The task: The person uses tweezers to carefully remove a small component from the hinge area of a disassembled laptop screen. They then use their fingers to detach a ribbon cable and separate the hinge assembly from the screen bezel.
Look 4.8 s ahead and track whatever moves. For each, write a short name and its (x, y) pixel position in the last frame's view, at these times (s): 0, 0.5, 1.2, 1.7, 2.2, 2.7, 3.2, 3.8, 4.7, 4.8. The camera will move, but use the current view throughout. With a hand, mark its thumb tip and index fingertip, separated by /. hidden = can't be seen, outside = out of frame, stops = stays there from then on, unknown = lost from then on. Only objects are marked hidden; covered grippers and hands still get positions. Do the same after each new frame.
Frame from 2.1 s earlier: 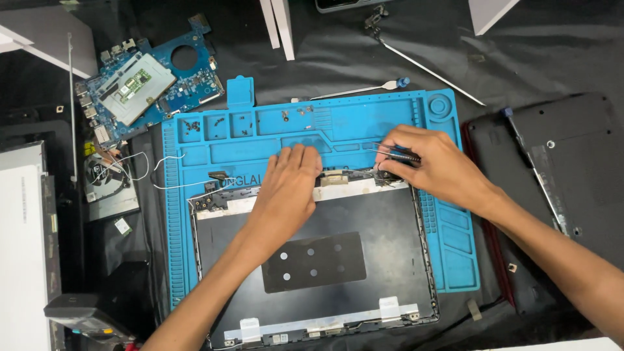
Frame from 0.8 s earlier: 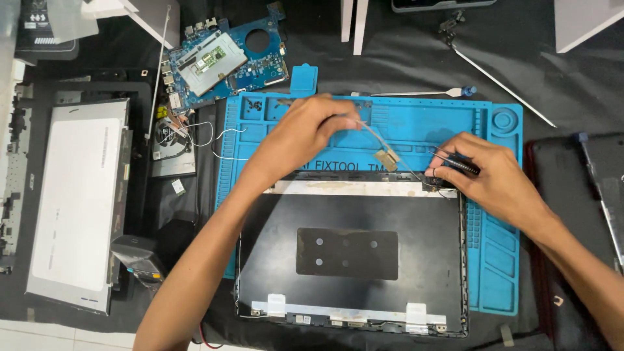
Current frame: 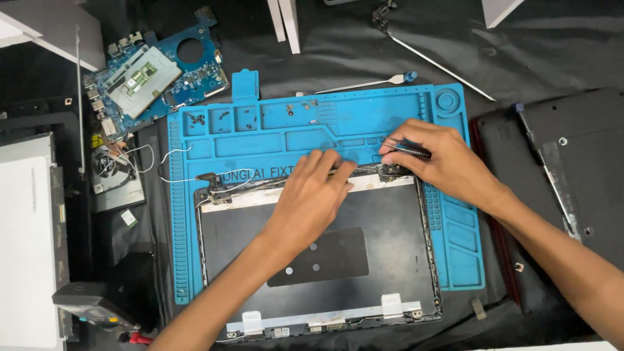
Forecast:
black tweezers: (408, 149) (408, 171) (398, 198) (398, 197) (397, 197) (400, 200) (395, 200) (379, 205) (355, 212) (352, 210)
display ribbon cable with gold connector: (355, 172) (355, 174) (353, 176) (349, 176) (350, 178) (351, 181) (339, 186) (337, 188) (328, 191) (327, 191)
left hand: (348, 191)/(351, 170) (332, 195)/(347, 169) (334, 200)/(349, 175) (346, 192)/(338, 175) (341, 191)/(338, 184) (339, 193)/(339, 182) (338, 225)/(333, 185) (337, 242)/(338, 203) (291, 205)/(297, 185) (290, 204)/(295, 184)
right hand: (386, 163)/(387, 150) (390, 176)/(385, 162) (389, 199)/(373, 175) (393, 202)/(384, 180) (392, 203)/(377, 177) (390, 201)/(373, 180) (392, 208)/(361, 177) (392, 209)/(349, 178) (378, 212)/(333, 180) (381, 211)/(332, 181)

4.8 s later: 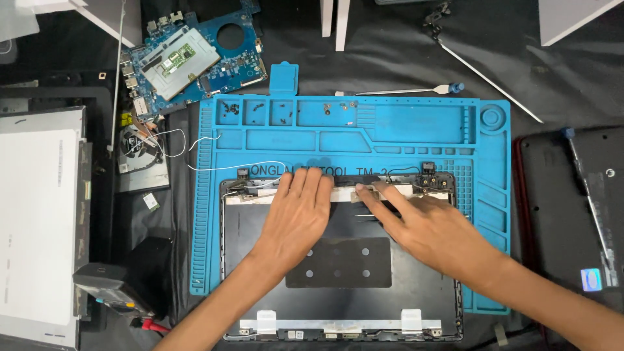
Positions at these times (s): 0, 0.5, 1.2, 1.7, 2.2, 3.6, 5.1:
black tweezers: (380, 216) (374, 220) (370, 214) (364, 208) (354, 212) (353, 206) (344, 205)
display ribbon cable with gold connector: (356, 194) (352, 191) (358, 190) (333, 189) (316, 191) (312, 189) (299, 192)
left hand: (316, 203)/(324, 183) (313, 202)/(324, 181) (325, 196)/(329, 182) (288, 227)/(306, 194) (287, 215)/(297, 190) (294, 196)/(293, 188) (281, 195)/(284, 189)
right hand: (409, 221)/(363, 185) (399, 223)/(362, 185) (395, 218)/(350, 184) (371, 218)/(344, 185) (363, 220)/(335, 190) (359, 215)/(326, 184) (351, 218)/(312, 183)

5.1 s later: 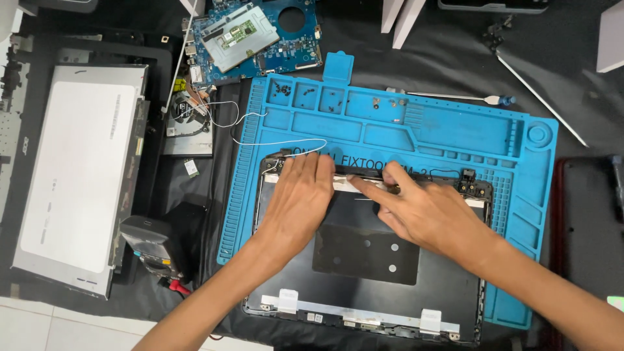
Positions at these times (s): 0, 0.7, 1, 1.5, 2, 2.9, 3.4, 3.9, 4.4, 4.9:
black tweezers: (378, 201) (370, 201) (364, 197) (352, 196) (351, 192) (340, 197) (338, 179) (349, 129) (323, 155) (361, 165)
display ribbon cable with gold connector: (349, 177) (333, 175) (307, 175) stops
thin white antenna wire: (253, 144) (253, 144) (253, 144) (266, 146) (274, 139) (280, 127) (269, 129) (286, 117) (342, 113) (362, 121)
left hand: (317, 183)/(321, 176) (303, 189)/(318, 170) (283, 173)/(298, 162) (257, 162)/(259, 151) (265, 166)/(273, 137) (261, 147)/(268, 140) (263, 161)/(267, 151) (264, 158)/(271, 143) (259, 158)/(245, 124) (287, 184)/(267, 141)
right hand: (382, 214)/(351, 175) (377, 212)/(344, 175) (367, 207)/(339, 176) (358, 209)/(321, 171) (351, 204)/(319, 167) (360, 207)/(326, 165) (333, 187)/(320, 165) (325, 137)/(340, 113) (305, 156)/(303, 143) (347, 175)/(337, 159)

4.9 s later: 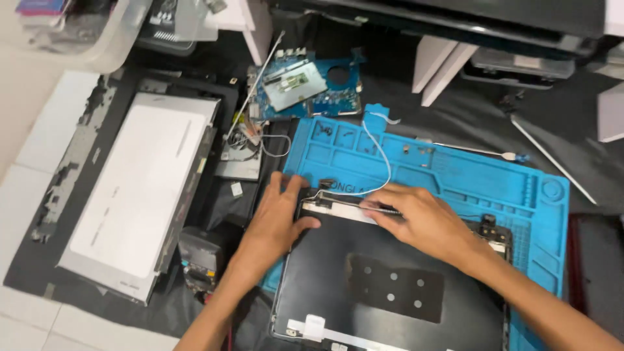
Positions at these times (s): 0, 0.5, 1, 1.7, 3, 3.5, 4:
black tweezers: (385, 209) outside (537, 244) (503, 265) (497, 268) (496, 268) (491, 264)
left hand: (315, 219)/(302, 179) (322, 229)/(304, 182) (494, 236)/(495, 211) (468, 220)/(477, 218) (478, 227)/(483, 223) (480, 226)/(482, 221) (482, 220)/(483, 215)
right hand: (372, 216)/(363, 202) outside/(606, 184) (515, 245)/(516, 232) (487, 283)/(487, 246) (486, 276)/(483, 245) (486, 274)/(484, 242) (487, 269)/(486, 239)

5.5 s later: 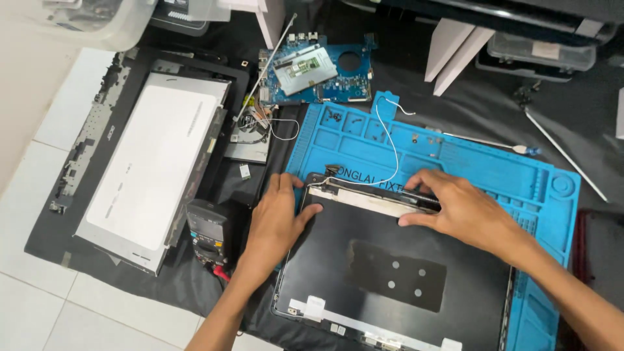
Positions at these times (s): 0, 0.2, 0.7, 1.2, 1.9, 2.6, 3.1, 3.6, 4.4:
black tweezers: (421, 198) (431, 199) (576, 231) (552, 255) (545, 264) (496, 312) (504, 306) (490, 300) (515, 277)
black laptop screen lid: (397, 271) (402, 275) (434, 281) (459, 300) (454, 312) (457, 316) (455, 318) stops
thin white antenna wire: (396, 156) (396, 156) (396, 156) (396, 156) (466, 203) (499, 238) (501, 244) (496, 258) (501, 261)
left hand: (318, 207)/(295, 184) (322, 205)/(306, 193) (392, 167)/(386, 164) (437, 221)/(435, 223) (445, 229)/(440, 229) (451, 228)/(440, 231) (448, 232)/(435, 232) (450, 235)/(432, 233) (449, 236)/(432, 236)
right hand: (396, 222)/(410, 186) (404, 226)/(420, 198) (514, 232)/(526, 220) (515, 258)/(525, 229) (510, 259)/(516, 244) (507, 295)/(485, 256) (485, 263)/(493, 243) (478, 262)/(488, 243) (490, 264)/(503, 244)

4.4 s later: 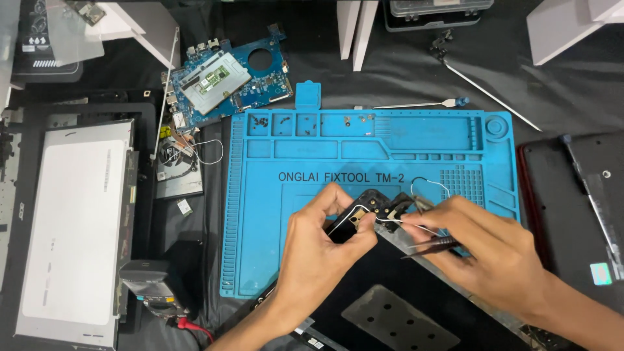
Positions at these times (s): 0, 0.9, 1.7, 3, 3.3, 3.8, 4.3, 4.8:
black tweezers: (436, 245) (415, 287) (465, 249) (480, 279) (428, 191) (406, 138) (484, 172) (468, 237)
thin white antenna wire: (429, 228) (429, 217) (430, 236) (453, 251) (385, 185) (368, 155) (433, 177) (442, 233)
left hand: (372, 220)/(357, 225) (376, 221)/(354, 222) (377, 220)/(354, 224) (369, 214)/(347, 220) (370, 216)/(348, 220) (370, 218)/(344, 224) (365, 213)/(343, 219) (363, 211)/(341, 217)
right hand: (413, 237)/(417, 215) (407, 244)/(404, 225) (428, 229)/(425, 212) (476, 279)/(456, 249) (412, 205)/(399, 184) (382, 159)/(375, 141) (454, 186)/(447, 178) (462, 252)/(452, 241)

